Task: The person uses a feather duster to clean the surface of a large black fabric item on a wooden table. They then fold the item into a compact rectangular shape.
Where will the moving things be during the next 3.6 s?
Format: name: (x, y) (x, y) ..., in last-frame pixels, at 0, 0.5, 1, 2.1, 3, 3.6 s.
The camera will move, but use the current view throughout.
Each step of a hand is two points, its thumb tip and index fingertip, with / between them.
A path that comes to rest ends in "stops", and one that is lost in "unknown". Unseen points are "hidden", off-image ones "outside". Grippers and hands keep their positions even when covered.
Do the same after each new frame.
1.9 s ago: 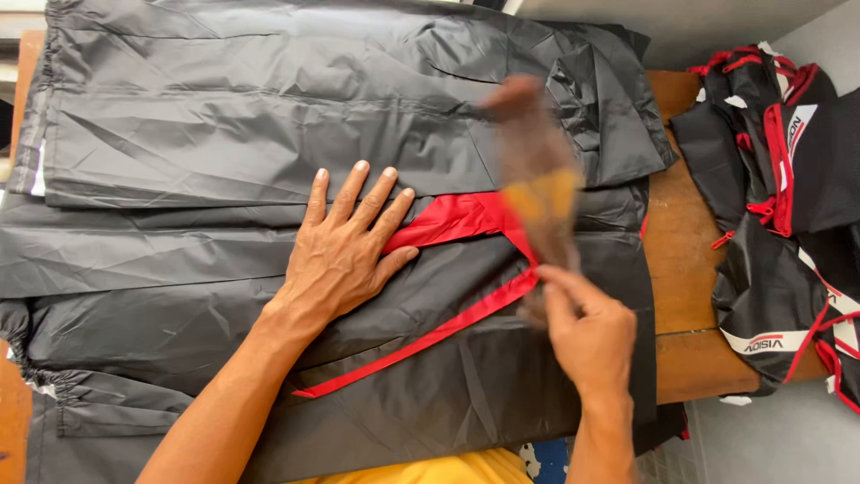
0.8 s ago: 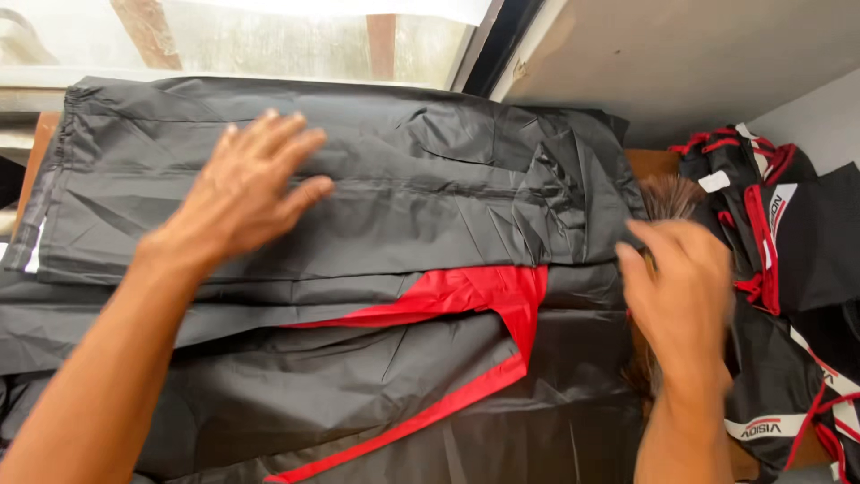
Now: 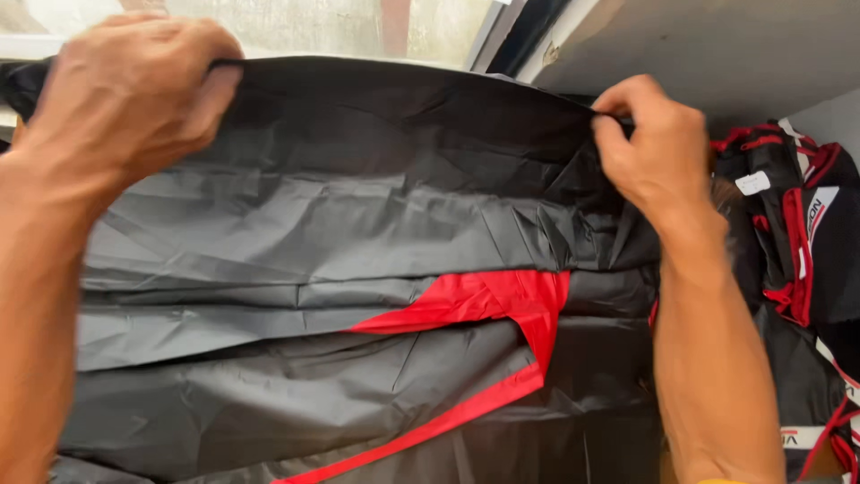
brown and yellow feather duster: (730, 229) (730, 229) (730, 229) (730, 229) (505, 192) (612, 198)
large black garment with red trim: (376, 269) (351, 289) (333, 313) (364, 295) (356, 292) (356, 292)
left hand: (228, 69)/(221, 56) outside outside (556, 374)/(577, 300) (564, 292)/(538, 220) (557, 282)/(535, 208)
right hand: (606, 118)/(600, 107) (647, 443)/(625, 442) (583, 476)/(573, 470) (663, 397)/(680, 371) (589, 302)/(577, 269) (635, 309)/(636, 277)

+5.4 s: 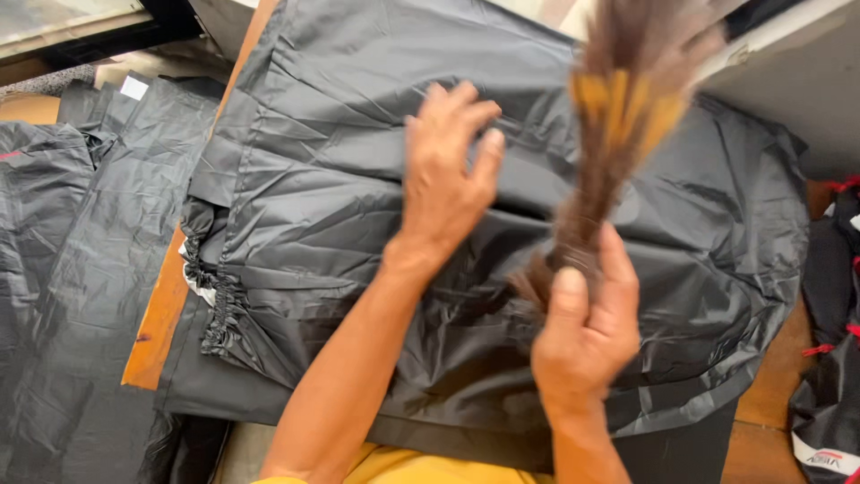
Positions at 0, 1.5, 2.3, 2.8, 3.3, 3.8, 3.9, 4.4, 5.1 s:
brown and yellow feather duster: (621, 118) (427, 453) outside (838, 343) stops
large black garment with red trim: (484, 235) (484, 235) (484, 235) (484, 235) (472, 243) (497, 330) (483, 346) (470, 272) (471, 264)
left hand: (497, 142)/(497, 115) (457, 165)/(429, 99) (575, 296)/(596, 235) (486, 449)/(558, 413) (490, 409)/(508, 375) outside outside (496, 175)/(492, 152) (627, 284)/(623, 229)
right hand: (569, 274)/(601, 233) outside/(480, 473) (804, 443)/(824, 428) outside/(645, 429) (686, 437)/(645, 420) outside outside (675, 257)/(683, 254) (664, 201)/(691, 180)

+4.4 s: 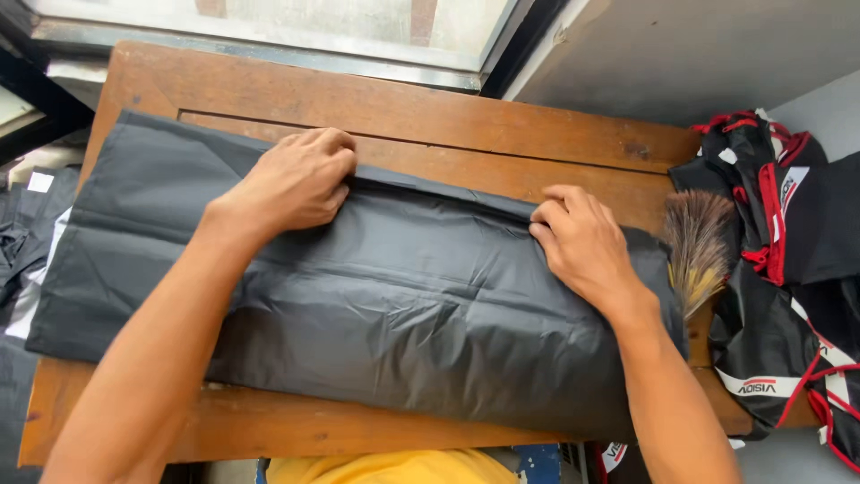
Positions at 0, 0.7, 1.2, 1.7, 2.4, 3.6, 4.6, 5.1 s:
large black garment with red trim: (370, 282) (342, 272) (342, 256) (365, 247) (365, 247) (377, 231) (288, 257) (299, 256)
left hand: (347, 187)/(342, 166) (482, 260)/(475, 211) (475, 238)/(475, 185) (512, 241)/(512, 191) (491, 255)/(490, 198) (545, 270)/(543, 206) (492, 292)/(485, 212) (501, 289)/(492, 209)
right hand: (535, 227)/(543, 223) (504, 178)/(520, 155) (561, 259)/(588, 231) (529, 276)/(551, 229) (501, 238)/(522, 190) (543, 196)/(549, 164) (488, 219)/(501, 183) (646, 313)/(688, 288)

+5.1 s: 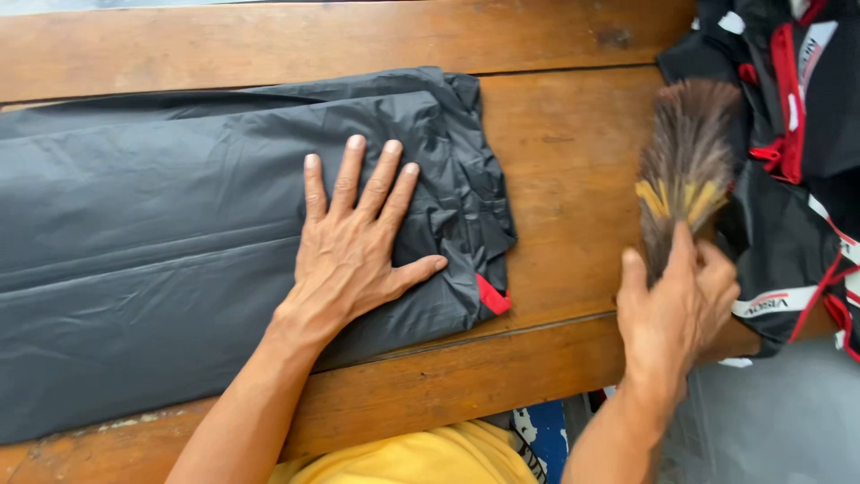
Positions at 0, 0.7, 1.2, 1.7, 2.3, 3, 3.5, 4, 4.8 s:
brown and yellow feather duster: (683, 199) (403, 179) (371, 197) (450, 164) (411, 150) (512, 157) (512, 172) (529, 113) (510, 142)
large black garment with red trim: (249, 242) (249, 242) (249, 242) (249, 242) (249, 242) (275, 227) (291, 233) (286, 227) (293, 202)
left hand: (443, 261)/(415, 164) (304, 216)/(296, 155) (297, 216)/(281, 164) (314, 202)/(289, 143) (313, 193)/(291, 135) (422, 174)/(400, 119) (352, 100)/(338, 95) (337, 76)/(339, 81) (349, 184)/(333, 129)
right hand: (625, 254)/(675, 218) (406, 253)/(405, 202) (390, 259)/(383, 214) (446, 226)/(445, 188) (412, 242)/(414, 188) (501, 231)/(509, 188) (514, 245)/(526, 202) (526, 175)/(527, 139) (492, 212)/(505, 174)

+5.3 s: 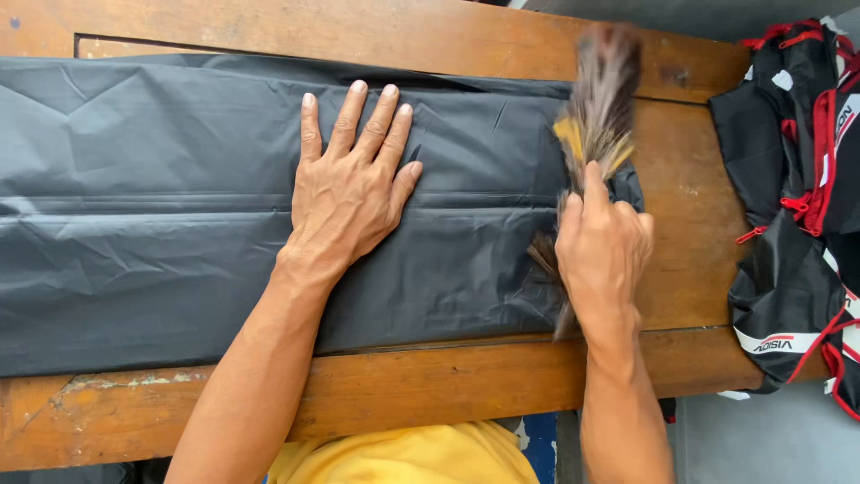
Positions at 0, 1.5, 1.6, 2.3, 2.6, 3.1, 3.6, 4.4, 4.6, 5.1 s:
brown and yellow feather duster: (593, 145) (558, 175) (443, 210) (474, 190) (550, 154) (494, 143) (421, 150) (307, 131) (298, 135) (57, 157)
left hand: (420, 164)/(408, 107) (439, 156)/(437, 106) (414, 153)/(406, 109) (410, 130)/(379, 57) (397, 125)/(372, 53) (334, 101)/(314, 31) (226, 78)/(267, 32) (365, 271)/(309, 214) (328, 270)/(306, 227) (136, 306)/(95, 260)
right hand: (567, 203)/(583, 167) (532, 251)/(556, 209) (458, 276)/(472, 230) (499, 249)/(496, 206) (522, 235)/(538, 195) (472, 220)/(485, 171) (405, 231)/(403, 183) (302, 93)/(294, 47) (280, 91)/(286, 49) (279, 96)/(279, 59)

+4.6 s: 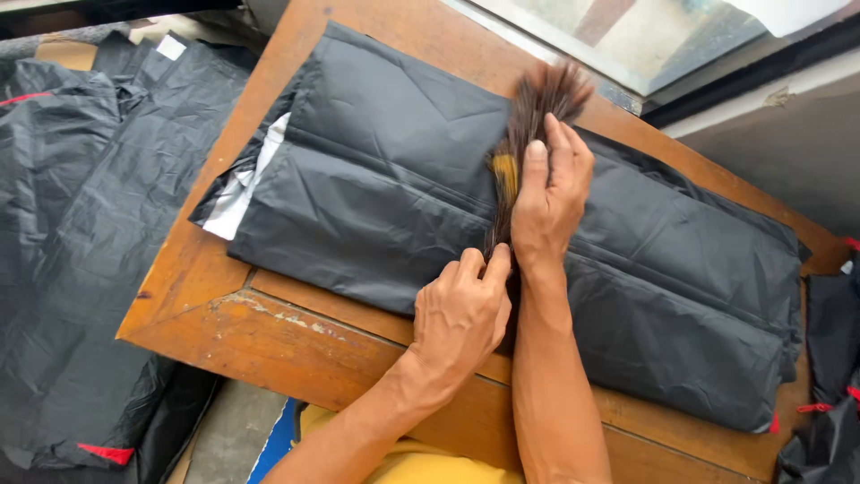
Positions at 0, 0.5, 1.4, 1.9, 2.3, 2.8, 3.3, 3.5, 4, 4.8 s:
brown and yellow feather duster: (512, 175) (354, 123) (492, 233) (528, 181) (588, 248) (551, 272) (577, 227) (629, 182) (655, 198) (843, 230)
large black garment with red trim: (511, 235) (511, 235) (511, 235) (511, 235) (505, 229) (487, 255) (473, 257) (479, 252) (469, 251) (564, 215)
left hand: (493, 289)/(501, 249) (354, 256)/(353, 209) (400, 321)/(418, 292) (451, 288)/(471, 256) (533, 323)/(529, 320) (549, 195)/(575, 105) (535, 184)/(534, 161) (553, 178)/(550, 158) (527, 181)/(511, 139) (532, 145)/(500, 115)
right hand: (541, 144)/(549, 115) (539, 147)/(536, 119) (596, 157)/(583, 122) (619, 217)/(671, 164) (630, 229)/(668, 173) (660, 229)/(700, 189) (599, 288)/(637, 224) (640, 239)/(668, 191) (639, 256)/(684, 228) (834, 265)/outside

